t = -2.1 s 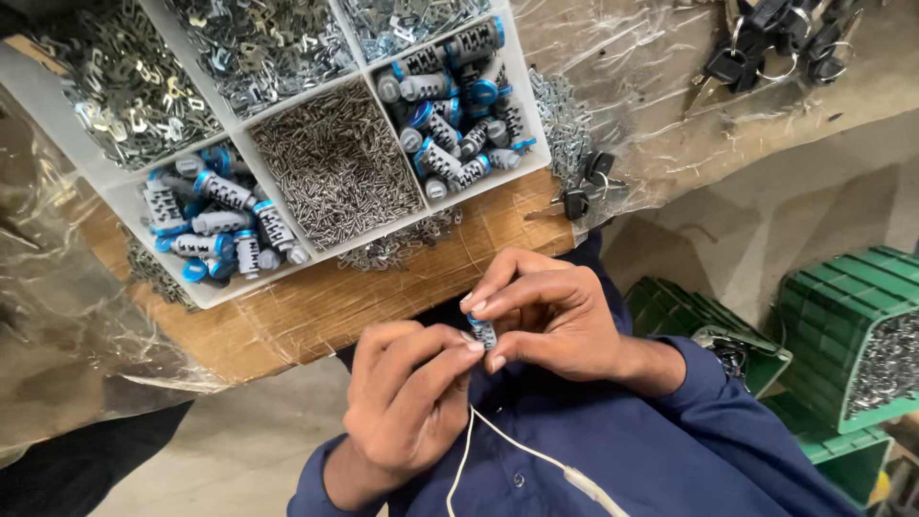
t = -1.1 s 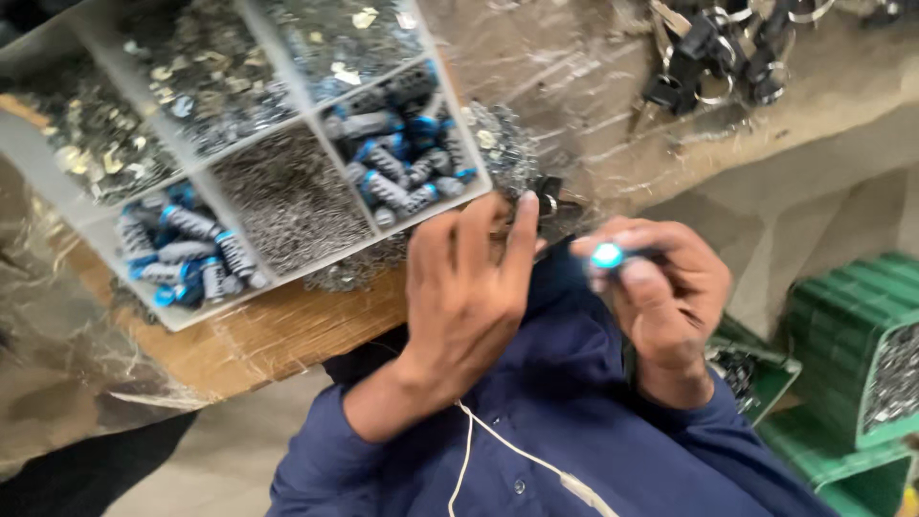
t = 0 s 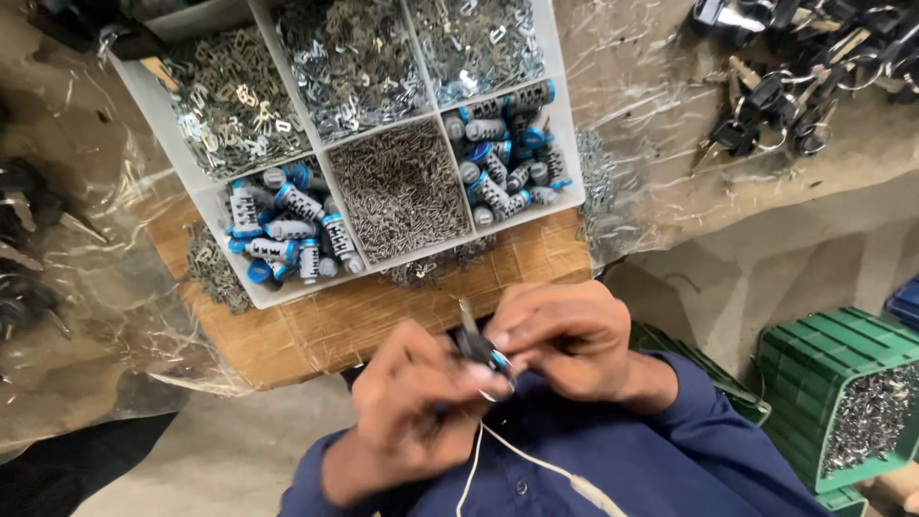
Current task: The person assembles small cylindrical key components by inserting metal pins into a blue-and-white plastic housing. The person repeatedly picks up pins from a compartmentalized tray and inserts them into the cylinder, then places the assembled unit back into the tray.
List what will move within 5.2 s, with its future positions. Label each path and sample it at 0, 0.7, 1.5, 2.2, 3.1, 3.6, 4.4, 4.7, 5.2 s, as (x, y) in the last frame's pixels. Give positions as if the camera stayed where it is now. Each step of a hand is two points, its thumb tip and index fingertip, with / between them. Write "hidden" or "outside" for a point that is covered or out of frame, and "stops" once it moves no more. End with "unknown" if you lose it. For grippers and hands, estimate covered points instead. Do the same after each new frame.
grey lock cylinder with blue cap: hidden hidden (437, 149) (437, 200) (427, 181) (426, 194) (433, 195) (430, 187) (434, 180)
left hand: (491, 376)/(475, 373) (407, 210)/(389, 184) (391, 202)/(383, 167) (410, 205)/(381, 203) (401, 197)/(388, 184) (417, 201)/(396, 191) (421, 200)/(401, 194) (410, 200)/(392, 185) (396, 190)/(382, 175)
right hand: (506, 355)/(505, 341) (493, 180)/(485, 151) (438, 175)/(430, 114) (441, 227)/(446, 179) (443, 206)/(443, 152) (442, 215)/(443, 185) (441, 211)/(449, 172) (438, 206)/(442, 158) (443, 202)/(444, 154)

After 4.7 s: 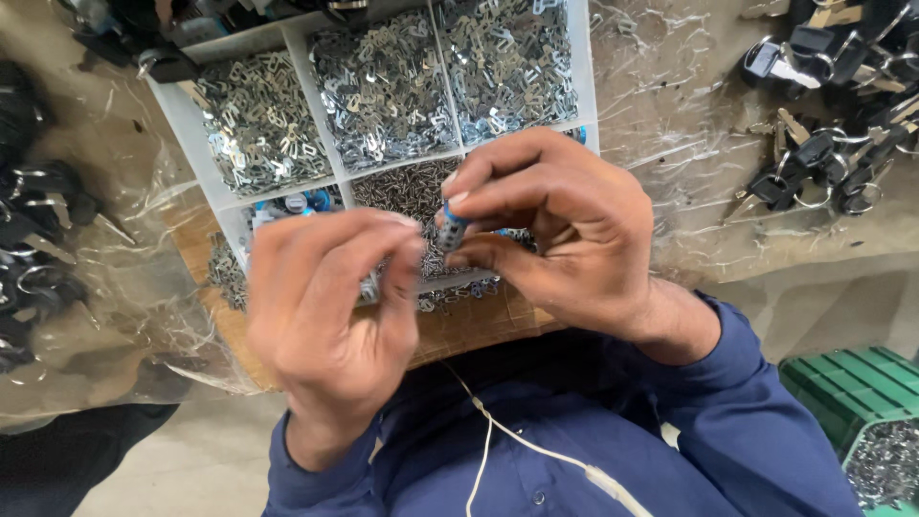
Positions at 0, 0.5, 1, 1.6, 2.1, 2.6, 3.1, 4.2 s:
grey lock cylinder with blue cap: (452, 227) (457, 220) (458, 239) (461, 204) (462, 230) (462, 213) (464, 221) (629, 332)
left hand: (431, 240)/(414, 227) (419, 227)/(405, 215) (444, 246)/(428, 240) (431, 233)/(411, 231) (446, 245)/(426, 245) (439, 231)/(418, 230) (434, 248)/(413, 234) (467, 452)/(475, 413)
right hand: (459, 244)/(467, 202) (464, 240)/(469, 198) (455, 260)/(467, 219) (470, 230)/(475, 189) (467, 248)/(475, 220) (478, 226)/(481, 191) (465, 235)/(465, 203) (614, 349)/(643, 322)

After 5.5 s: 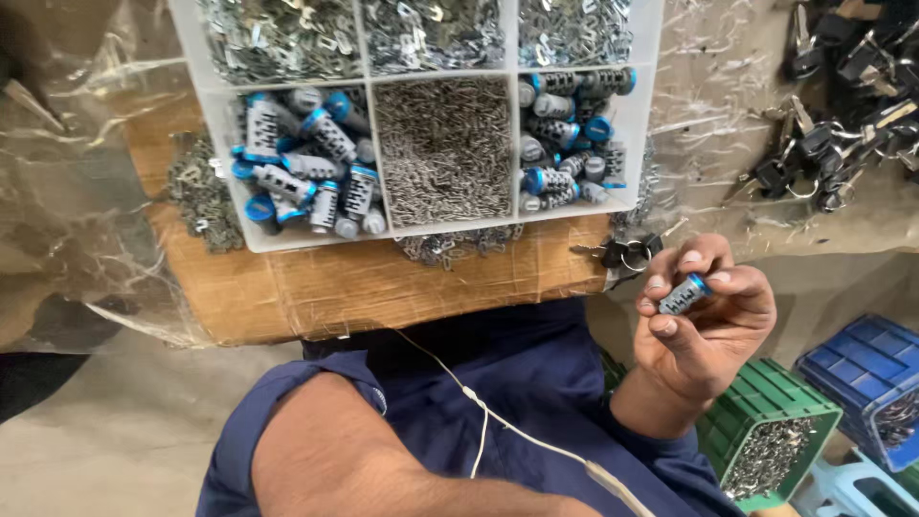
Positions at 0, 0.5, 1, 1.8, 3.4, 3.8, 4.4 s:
grey lock cylinder with blue cap: (682, 296) (687, 295) (687, 293) (687, 292) (683, 287) (678, 280) (666, 307)
right hand: (663, 326)/(711, 289) (665, 324)/(715, 287) (667, 321)/(719, 288) (661, 317)/(717, 287) (657, 313)/(721, 277) (654, 303)/(721, 263) (638, 335)/(694, 299)

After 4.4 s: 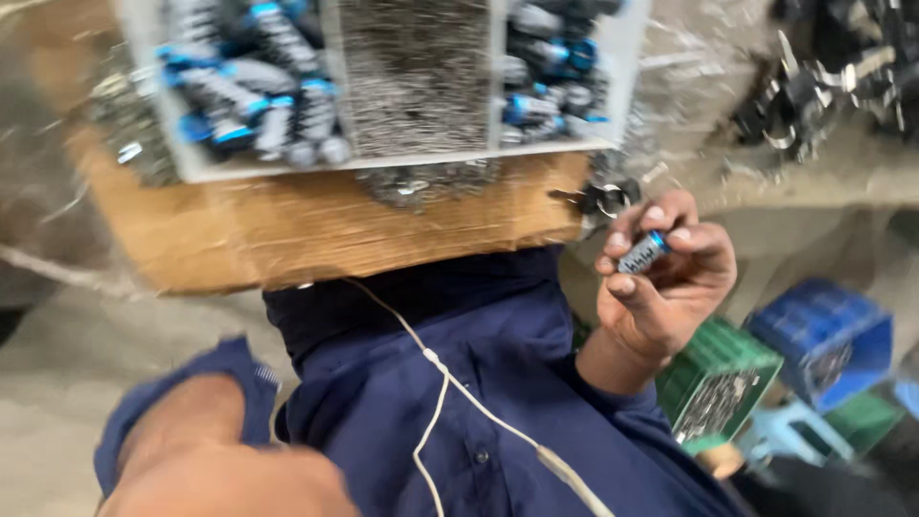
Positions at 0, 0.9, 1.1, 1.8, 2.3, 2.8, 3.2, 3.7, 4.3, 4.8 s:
grey lock cylinder with blue cap: (642, 254) (509, 303) (490, 300) (514, 289) (490, 299) (577, 300) (574, 315) (502, 286) (500, 283) (494, 286)
right hand: (613, 283)/(670, 246) (502, 330)/(520, 287) (487, 326)/(502, 284) (503, 315)/(522, 268) (489, 325)/(493, 282) (568, 328)/(588, 286) (561, 338)/(582, 294) (500, 314)/(511, 265) (494, 309)/(506, 262) (493, 313)/(500, 264)

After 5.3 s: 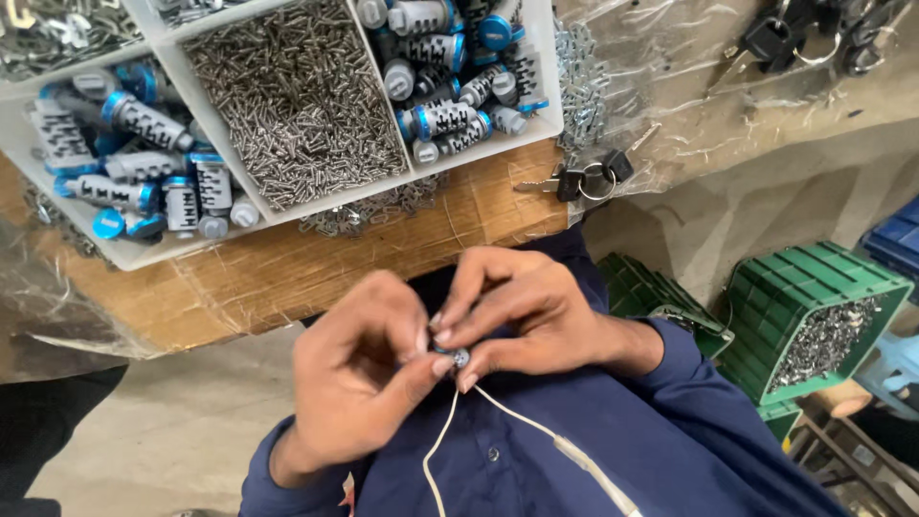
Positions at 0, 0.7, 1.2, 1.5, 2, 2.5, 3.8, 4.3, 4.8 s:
grey lock cylinder with blue cap: (454, 353) (504, 283) (483, 303) (470, 310) (474, 332) (467, 313) (483, 308) (456, 313) (422, 346)
left hand: (445, 351)/(429, 329) (420, 279)/(432, 234) (383, 322)/(386, 305) (443, 336)/(435, 322) (440, 334)/(422, 319) (395, 358)/(398, 343) (386, 295)/(386, 291) (430, 319)/(410, 320) (364, 358)/(334, 340)
right hand: (473, 357)/(462, 325) (505, 315)/(510, 260) (484, 333)/(487, 276) (470, 335)/(467, 288) (483, 361)/(472, 315) (472, 340)/(467, 289) (482, 339)/(483, 286) (464, 340)/(458, 289) (442, 372)/(416, 329)

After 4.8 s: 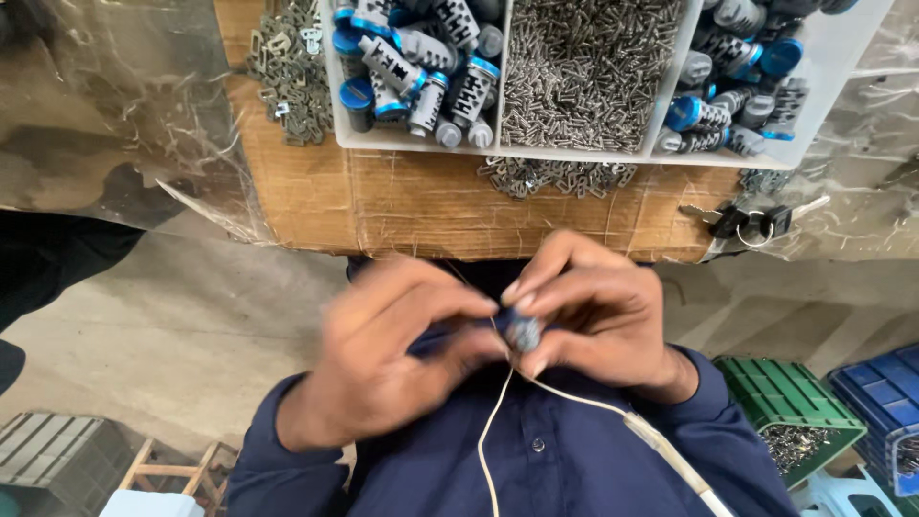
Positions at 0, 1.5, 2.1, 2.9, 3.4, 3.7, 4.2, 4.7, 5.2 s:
grey lock cylinder with blue cap: (523, 330) (545, 307) (584, 353) (613, 301) (565, 345) hidden hidden hidden hidden
pair of black-headed keys on a ring: (751, 224) (751, 224) (751, 224) (504, 302) (513, 372) hidden hidden hidden hidden
grey lock cylinder with blue cap: hidden hidden hidden hidden hidden hidden (824, 18) (699, 80) (691, 106)
left hand: (478, 322)/(464, 294) (510, 343)/(550, 322) (587, 360)/(603, 318) (545, 331)/(524, 276) (534, 384)/(553, 371) (574, 240)/(598, 187) (588, 51)/(601, 20) (674, 93)/(678, 43) (685, 99)/(669, 74)
right hand: (531, 361)/(527, 311) (544, 337)/(552, 285) (595, 383)/(593, 329) (644, 300)/(635, 271) (579, 360)/(583, 327) (700, 164)/(751, 109) (792, 43)/outside (665, 129)/(747, 15) (650, 140)/(736, 94)

